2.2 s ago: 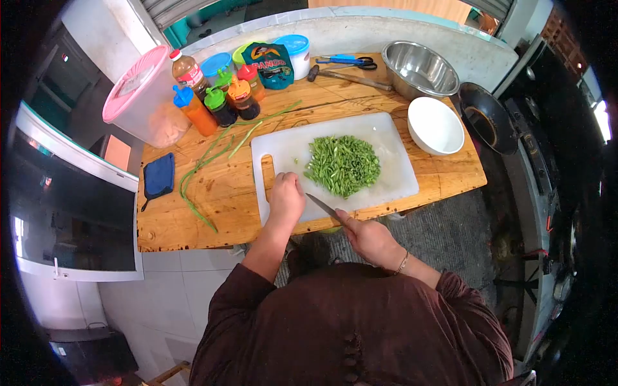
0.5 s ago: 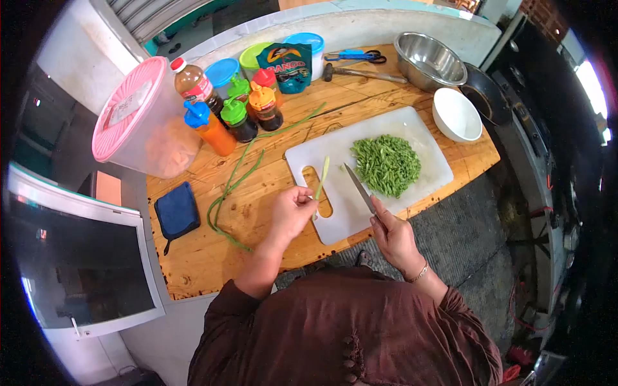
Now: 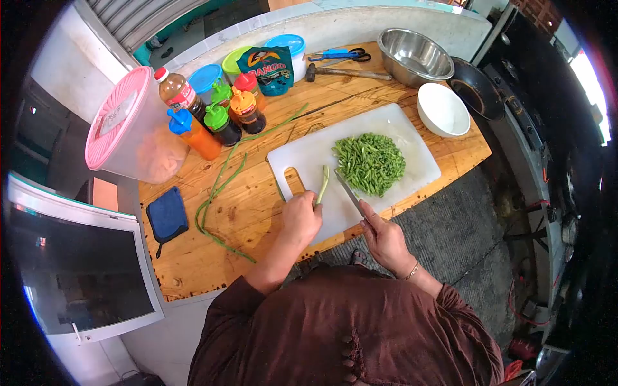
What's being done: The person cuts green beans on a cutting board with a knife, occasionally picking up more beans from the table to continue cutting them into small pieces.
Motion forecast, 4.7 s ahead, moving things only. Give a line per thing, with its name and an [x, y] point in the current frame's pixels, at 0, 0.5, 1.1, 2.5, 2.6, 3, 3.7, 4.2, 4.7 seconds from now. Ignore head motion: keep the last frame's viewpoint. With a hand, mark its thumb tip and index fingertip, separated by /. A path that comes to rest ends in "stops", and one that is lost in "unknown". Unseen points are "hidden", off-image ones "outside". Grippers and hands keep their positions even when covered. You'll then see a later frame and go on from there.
kitchen knife: [355, 201] [358, 196] [364, 195] [349, 195] [347, 193] [357, 194] [347, 203] [341, 203] [319, 202]
short pale green bean: [323, 184] [321, 184] [322, 174] [335, 194] [334, 196] [332, 200] [310, 206] [294, 210] [272, 196]
left hand: [320, 206]/[314, 199] [317, 204]/[312, 200] [323, 189]/[323, 180] [337, 194]/[335, 186] [335, 194]/[335, 189] [333, 190]/[333, 184] [334, 201]/[335, 190] [286, 191]/[290, 189] [240, 188]/[243, 183]
right hand: [364, 226]/[363, 202] [368, 217]/[366, 195] [374, 214]/[371, 199] [360, 225]/[358, 200] [358, 219]/[355, 197] [363, 215]/[366, 193] [358, 235]/[355, 205] [351, 229]/[350, 203] [331, 225]/[327, 202]

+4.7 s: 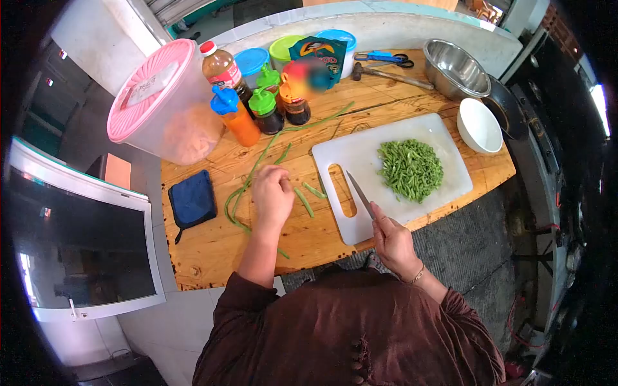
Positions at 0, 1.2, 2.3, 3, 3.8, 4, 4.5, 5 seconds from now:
kitchen knife: [366, 203] [398, 201] [391, 201] [395, 201] [392, 202] [395, 201] [385, 192] [389, 202]
long green bean: [243, 189] [323, 221] [351, 230] [342, 233] [334, 238] [332, 238] [333, 239] hidden
left hand: [282, 180]/[286, 174] [360, 207]/[364, 194] [383, 197]/[381, 196] [380, 193]/[379, 192] stops
right hand: [375, 227]/[374, 203] [404, 225]/[404, 205] [398, 234]/[399, 203] [404, 235]/[402, 205] [399, 234]/[399, 206] [401, 233]/[403, 205] [390, 222]/[392, 192] [396, 233]/[398, 202]

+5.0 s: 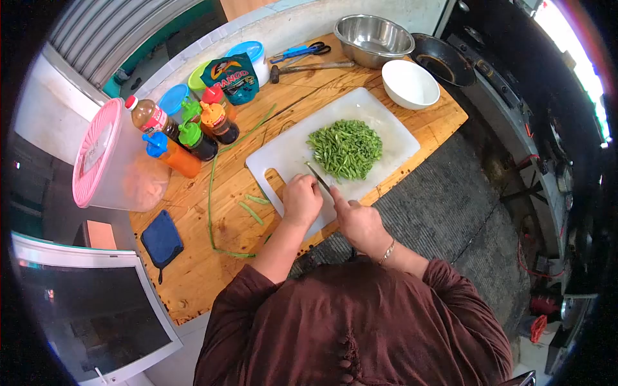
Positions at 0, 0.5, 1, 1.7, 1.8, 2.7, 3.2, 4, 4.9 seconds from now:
long green bean: hidden hidden hidden [309, 222] [309, 223] hidden hidden hidden [307, 258]

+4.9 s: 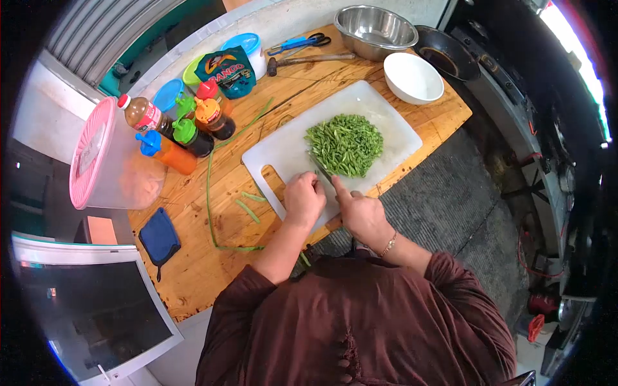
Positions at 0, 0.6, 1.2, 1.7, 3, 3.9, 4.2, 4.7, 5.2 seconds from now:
kitchen knife: [328, 177] [320, 172] [338, 171] [332, 190] [332, 185] [343, 187] [339, 181] [327, 178] [340, 182]
long green bean: [304, 258] [312, 254] [311, 253] [311, 253] [323, 251] [336, 246] [336, 225] stops
right hand: [346, 208]/[338, 176] [334, 204]/[329, 174] [354, 194]/[347, 170] [348, 218]/[340, 190] [353, 209]/[340, 181] [369, 209]/[353, 185] [362, 200]/[346, 177] [352, 201]/[336, 176] [363, 200]/[348, 179]

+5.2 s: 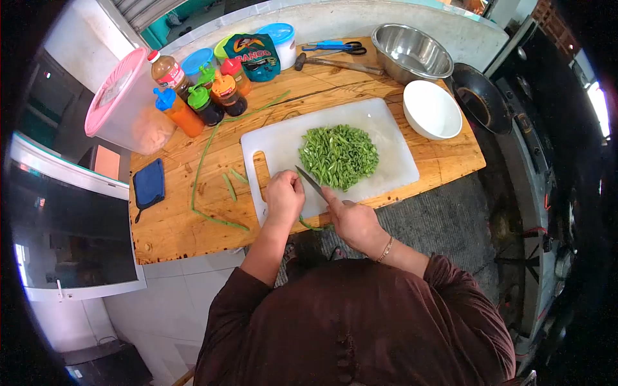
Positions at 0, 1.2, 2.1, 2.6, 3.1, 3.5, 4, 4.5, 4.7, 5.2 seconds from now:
kitchen knife: [318, 188] [307, 183] [314, 191] [323, 201] [323, 179] [308, 185] [322, 201] [314, 190] [309, 182] [323, 188]
right hand: [334, 213]/[326, 188] [325, 209]/[314, 181] [330, 220]/[324, 191] [343, 230]/[332, 202] [339, 203]/[331, 179] [326, 214]/[316, 185] [342, 230]/[331, 202] [330, 216]/[324, 188] [324, 210]/[318, 181] [339, 218]/[333, 188]

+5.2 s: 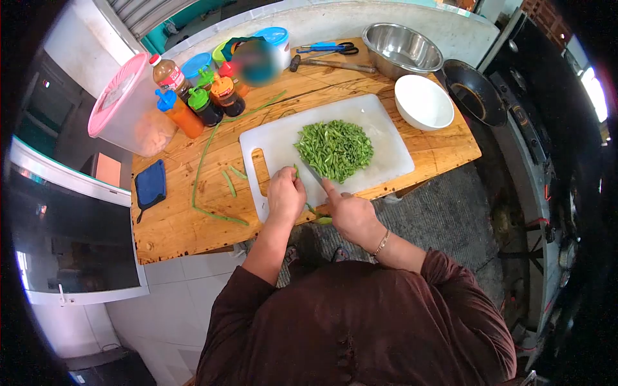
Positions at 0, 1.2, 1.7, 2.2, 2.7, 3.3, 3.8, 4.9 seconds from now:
kitchen knife: [320, 179] [310, 183] [306, 183] [308, 179] [301, 171] [317, 182] [297, 186] [304, 181]
long green bean: [313, 210] [312, 211] [302, 209] [301, 207] [296, 199] [290, 190] [290, 193] [234, 217]
left hand: [296, 180]/[293, 171] [297, 180]/[294, 178] [292, 178]/[290, 179] [294, 175]/[293, 176] [297, 182]/[299, 174] [288, 178]/[289, 171] [290, 179]/[288, 177] [264, 163]/[264, 161]
right hand: [336, 208]/[329, 179] [326, 211]/[317, 182] [321, 212]/[312, 182] [318, 209]/[316, 179] [309, 201]/[310, 171] [319, 202]/[325, 181] [298, 211]/[304, 187] [305, 206]/[311, 183]

